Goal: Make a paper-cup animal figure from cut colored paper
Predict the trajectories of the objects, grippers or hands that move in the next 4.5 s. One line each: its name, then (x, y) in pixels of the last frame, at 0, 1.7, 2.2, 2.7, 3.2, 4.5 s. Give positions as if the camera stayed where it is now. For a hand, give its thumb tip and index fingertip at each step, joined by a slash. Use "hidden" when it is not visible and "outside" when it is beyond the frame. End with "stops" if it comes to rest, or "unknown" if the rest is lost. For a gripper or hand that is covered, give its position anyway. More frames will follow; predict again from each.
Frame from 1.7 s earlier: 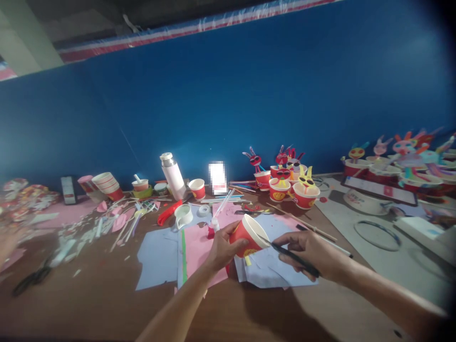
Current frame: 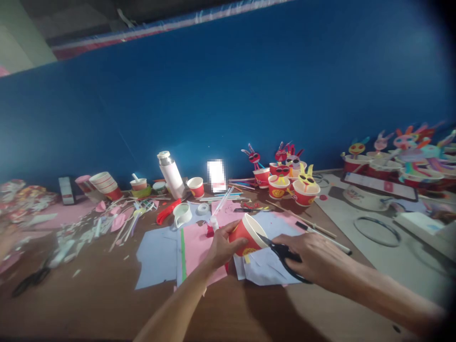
red paper cup: (248, 235) (258, 237) (257, 241) (263, 253) (256, 248) (243, 233)
black-handled scissors: (281, 251) hidden (280, 236) (266, 222) (265, 210) (286, 263)
left hand: (249, 239)/(248, 222) (249, 248)/(251, 222) (254, 260)/(246, 223) (246, 256)/(259, 232) (255, 274)/(250, 229) (231, 228)/(240, 223)

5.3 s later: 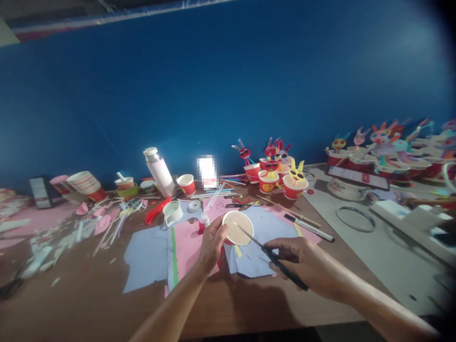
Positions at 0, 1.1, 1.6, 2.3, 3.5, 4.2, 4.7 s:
black-handled scissors: (271, 256) (266, 254) (259, 250) (256, 248) (258, 245) (260, 244) (256, 250)
right hand: (270, 263)/(263, 260) (271, 262)/(263, 258) (266, 257)/(258, 255) (261, 253)/(254, 251) (254, 245)/(257, 253) (256, 247)/(256, 253) (260, 255)/(255, 253)

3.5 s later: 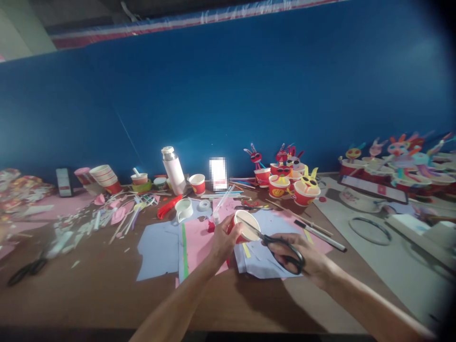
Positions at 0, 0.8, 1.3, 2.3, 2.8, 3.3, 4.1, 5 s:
right hand: (267, 244)/(269, 252) (269, 246)/(268, 253) (272, 255)/(266, 253) (269, 249)/(266, 250) (280, 256)/(269, 248) (268, 251)/(265, 250) (270, 251)/(264, 249) (275, 252)/(267, 250)

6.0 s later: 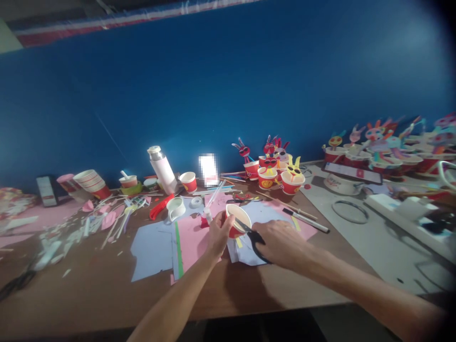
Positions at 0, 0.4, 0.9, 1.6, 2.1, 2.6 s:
black-handled scissors: (254, 237) (259, 229) (265, 230) (261, 230) (260, 236) (257, 234)
right hand: (259, 241)/(255, 240) (256, 231)/(256, 238) (268, 236)/(265, 235) (266, 234)/(260, 237) (268, 240)/(263, 241) (263, 239)/(257, 239)

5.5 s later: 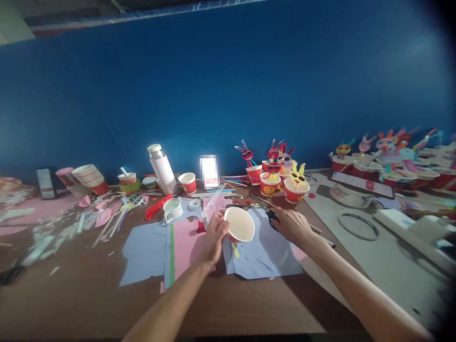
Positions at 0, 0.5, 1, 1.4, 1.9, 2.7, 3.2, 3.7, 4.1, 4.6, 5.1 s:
red paper cup: (239, 226) (251, 242) (252, 240) (247, 235) (248, 225) (262, 229) (257, 238) (269, 264) (263, 264) (258, 243) (268, 210)
left hand: (229, 221)/(231, 217) (255, 266)/(240, 221) (253, 256)/(242, 219) (247, 245)/(238, 218) (238, 229)/(236, 214) (237, 232)/(238, 236) (245, 246)/(251, 231) (249, 268)/(250, 234) (248, 256)/(251, 230) (247, 251)/(246, 221) (242, 237)/(239, 252)
right hand: (275, 220)/(270, 211) (270, 219)/(263, 214) (272, 220)/(268, 218) (270, 211)/(268, 213) (246, 238)/(245, 215) (272, 216)/(255, 212) (272, 237)/(250, 221) (258, 261)/(251, 227) (260, 269)/(250, 229) (252, 257)/(250, 221) (256, 220)/(257, 208)

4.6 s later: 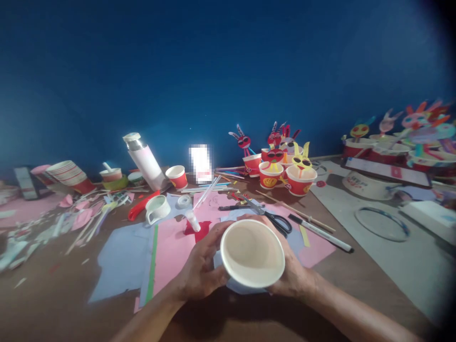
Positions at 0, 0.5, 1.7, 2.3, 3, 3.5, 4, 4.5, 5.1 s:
red paper cup: (252, 254) (267, 208) (248, 215) stops
small white glue bottle: (193, 221) (193, 221) (193, 221) (193, 221) (193, 221) (191, 220) (188, 219) (157, 209) (172, 208)
left hand: (235, 268)/(236, 226) (231, 245)/(228, 264) (221, 233)/(225, 235) (228, 244)/(237, 246) (225, 240)/(234, 241) (185, 217)/(186, 222) (193, 223)/(191, 215) (149, 209)/(150, 202) (172, 210)/(172, 199)
right hand: (243, 275)/(240, 226) (250, 222)/(253, 206) (250, 222)/(261, 193) (239, 242)/(234, 240) (236, 273)/(241, 279) (234, 273)/(238, 280) (240, 259)/(242, 264) (238, 259)/(242, 265) (237, 262)/(244, 269)

